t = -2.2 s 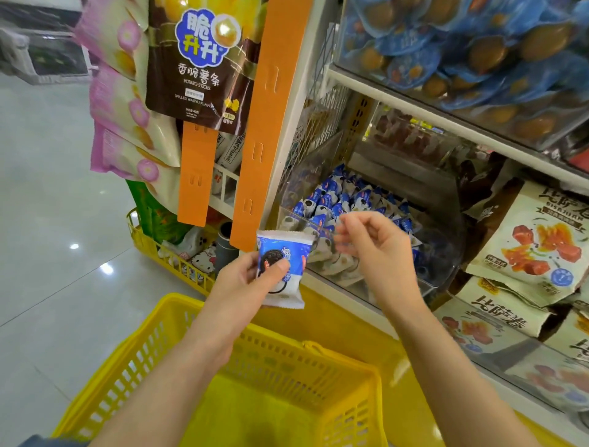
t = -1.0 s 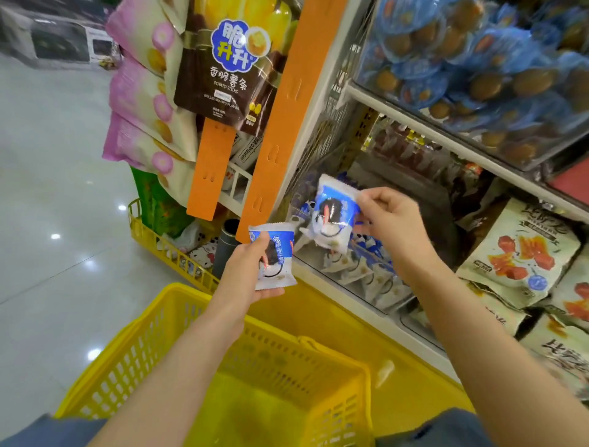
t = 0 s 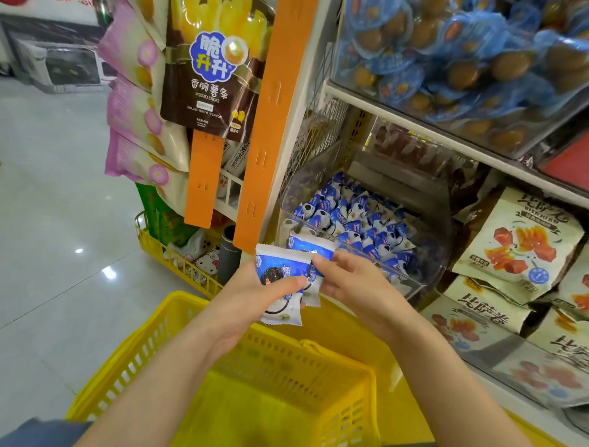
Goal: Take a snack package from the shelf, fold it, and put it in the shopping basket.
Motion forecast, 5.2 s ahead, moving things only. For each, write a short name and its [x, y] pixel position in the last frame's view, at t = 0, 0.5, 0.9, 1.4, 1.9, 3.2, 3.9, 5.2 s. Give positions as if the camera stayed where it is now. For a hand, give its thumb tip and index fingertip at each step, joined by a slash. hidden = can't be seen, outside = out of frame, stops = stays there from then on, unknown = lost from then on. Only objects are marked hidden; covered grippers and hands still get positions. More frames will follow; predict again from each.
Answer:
blue and white cookie packet: [312, 258] [347, 212] [323, 233] [325, 238] hidden hidden hidden hidden
blue and white cookie packet: [282, 284] [262, 264] [270, 260] [272, 256] [281, 254] [298, 271] [293, 295] [294, 289]
left hand: [308, 281]/[305, 261] [282, 252]/[277, 243] [284, 247]/[282, 236] [272, 231]/[279, 238] [274, 227]/[282, 223] [288, 252]/[282, 241] [285, 258]/[292, 265] [300, 261]/[293, 251]
right hand: [309, 258]/[309, 262] [347, 196]/[358, 212] [324, 227]/[335, 226] [315, 226]/[320, 226] [327, 186]/[318, 201] [308, 268]/[306, 260] [301, 266]/[303, 265] [314, 257]/[309, 258]

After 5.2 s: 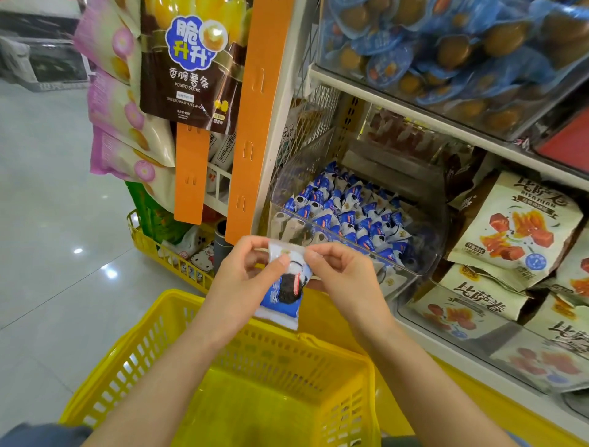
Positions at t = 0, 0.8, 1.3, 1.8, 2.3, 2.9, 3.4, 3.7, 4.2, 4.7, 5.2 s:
blue and white cookie packet: [284, 284] [259, 263] [286, 269] [291, 273] [288, 277] [284, 268] [268, 261] [278, 263] [251, 240] [246, 232] [265, 248]
blue and white cookie packet: hidden hidden hidden hidden hidden hidden hidden hidden hidden [299, 222] [312, 197]
left hand: [289, 256]/[283, 245] [260, 252]/[266, 246] [276, 259]/[261, 228] [296, 270]/[292, 239] [283, 267]/[289, 246] [270, 259]/[274, 248] [250, 252]/[264, 249] [284, 255]/[294, 255] [262, 237]/[261, 228] [254, 229]/[249, 215] [271, 245]/[268, 238]
right hand: [305, 251]/[299, 251] [265, 292]/[259, 279] [296, 257]/[288, 260] [296, 258]/[294, 254] [288, 264]/[290, 264] [275, 270]/[278, 251] [277, 262]/[269, 241] [286, 258]/[288, 251] [315, 190]/[307, 187] [304, 207]/[307, 208] [321, 174]/[323, 184]

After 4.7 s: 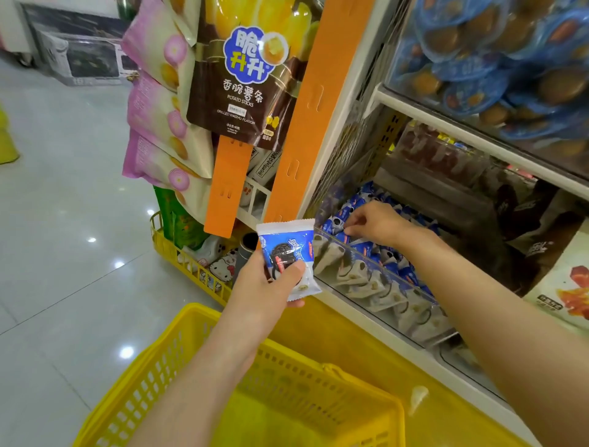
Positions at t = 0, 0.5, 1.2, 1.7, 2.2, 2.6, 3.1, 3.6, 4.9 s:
blue and white cookie packet: [289, 259] [307, 277] [355, 333] [383, 355] [402, 257] [358, 230] [345, 246] [342, 249] hidden
blue and white cookie packet: [335, 245] [353, 222] [367, 381] [376, 400] [340, 314] [313, 296] [312, 296] [318, 296] [366, 344]
left hand: [300, 258]/[292, 241] [314, 275]/[309, 265] [385, 358]/[383, 356] [384, 409]/[380, 367] [346, 311]/[346, 297] [325, 290]/[317, 276] [327, 288]/[316, 274] [331, 287]/[320, 274] [346, 314]/[345, 309]
right hand: [342, 230]/[343, 230] [366, 198]/[367, 209] [387, 353]/[386, 359] [386, 358]/[377, 354] [407, 254]/[407, 254] [348, 222]/[362, 218] [336, 244]/[350, 231] [341, 244]/[340, 233] [367, 315]/[362, 326]

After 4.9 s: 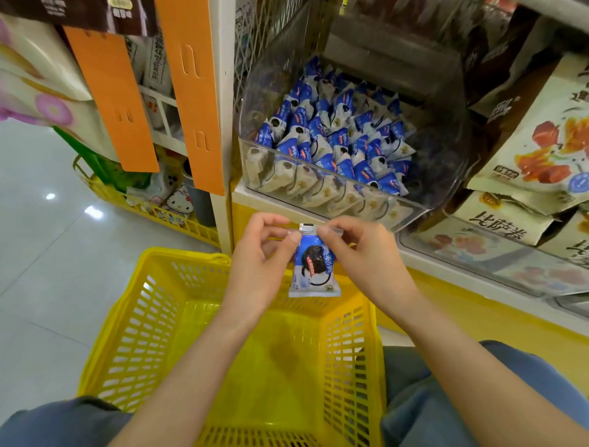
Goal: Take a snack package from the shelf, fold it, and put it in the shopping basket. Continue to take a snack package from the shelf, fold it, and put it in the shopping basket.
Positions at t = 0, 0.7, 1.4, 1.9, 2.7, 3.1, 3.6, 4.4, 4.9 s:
blue and white cookie packet: [314, 261] [324, 259] [312, 304] [300, 370] [287, 377] stops
blue and white cookie packet: hidden hidden hidden hidden hidden hidden [271, 134] [336, 162] [308, 259]
left hand: [297, 230]/[294, 227] [309, 239]/[295, 240] [298, 287]/[299, 292] [290, 363]/[288, 368] [305, 306]/[304, 287] [275, 216]/[280, 194] [253, 175]/[269, 142] [278, 176]/[288, 167] [307, 246]/[306, 233]
right hand: [319, 226]/[316, 238] [327, 225]/[320, 234] [373, 309]/[383, 296] [372, 315]/[370, 301] [372, 317]/[371, 304] [372, 258]/[358, 243] [267, 113]/[267, 106] [368, 108]/[358, 119] [315, 226]/[310, 238]

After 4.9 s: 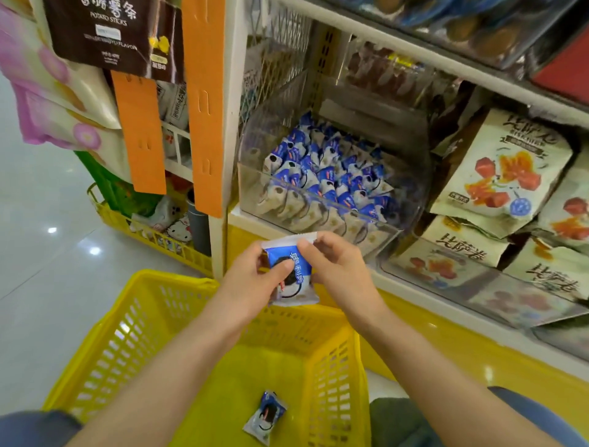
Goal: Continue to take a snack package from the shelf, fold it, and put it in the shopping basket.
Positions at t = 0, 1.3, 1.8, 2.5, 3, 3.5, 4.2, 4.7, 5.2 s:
blue and white cookie packet: [291, 270] [286, 249] [287, 280] [301, 247] [284, 254] [288, 275] [279, 265] [290, 266] [287, 279]
left hand: [291, 258]/[290, 247] [255, 228]/[274, 232] [285, 248]/[288, 256] [265, 236]/[287, 260] [276, 254]/[288, 250] [287, 265]/[289, 252] [276, 255]/[279, 240] [288, 258]/[278, 241] [278, 261]/[284, 245]
right hand: [298, 239]/[293, 249] [300, 249]/[298, 240] [289, 250]/[290, 249] [312, 235]/[311, 237] [306, 248]/[308, 241] [301, 256]/[306, 239] [291, 258]/[290, 257] [290, 259]/[292, 256] [278, 269]/[285, 253]

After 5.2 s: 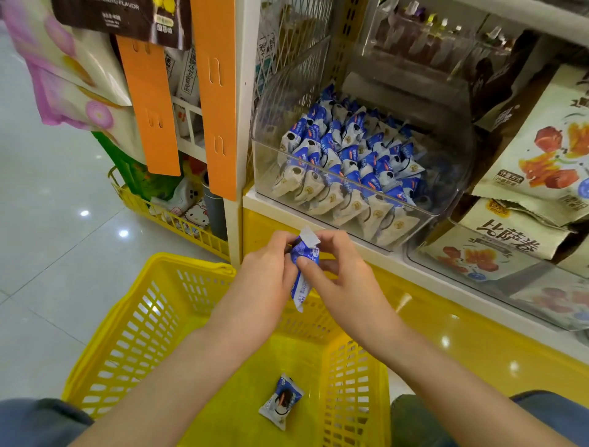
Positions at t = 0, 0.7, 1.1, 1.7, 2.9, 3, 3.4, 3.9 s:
blue and white cookie packet: [304, 267] [308, 253] [319, 236] [307, 212] [246, 175] [244, 175] [253, 186] [264, 154]
blue and white cookie packet: hidden hidden hidden hidden [297, 136] [296, 136] [301, 114] [255, 200]
left hand: [294, 247]/[301, 230] [294, 246]/[309, 237] [316, 246]/[319, 230] [284, 219]/[278, 205] [253, 181]/[243, 164] [251, 180]/[242, 165] [256, 188]/[249, 177] [271, 180]/[289, 179]
right hand: [295, 256]/[302, 239] [322, 225]/[309, 221] [343, 213]/[339, 225] [342, 210]/[330, 199] [298, 112]/[309, 118] [296, 115]/[307, 127] [319, 86]/[314, 92] [276, 165]/[264, 164]

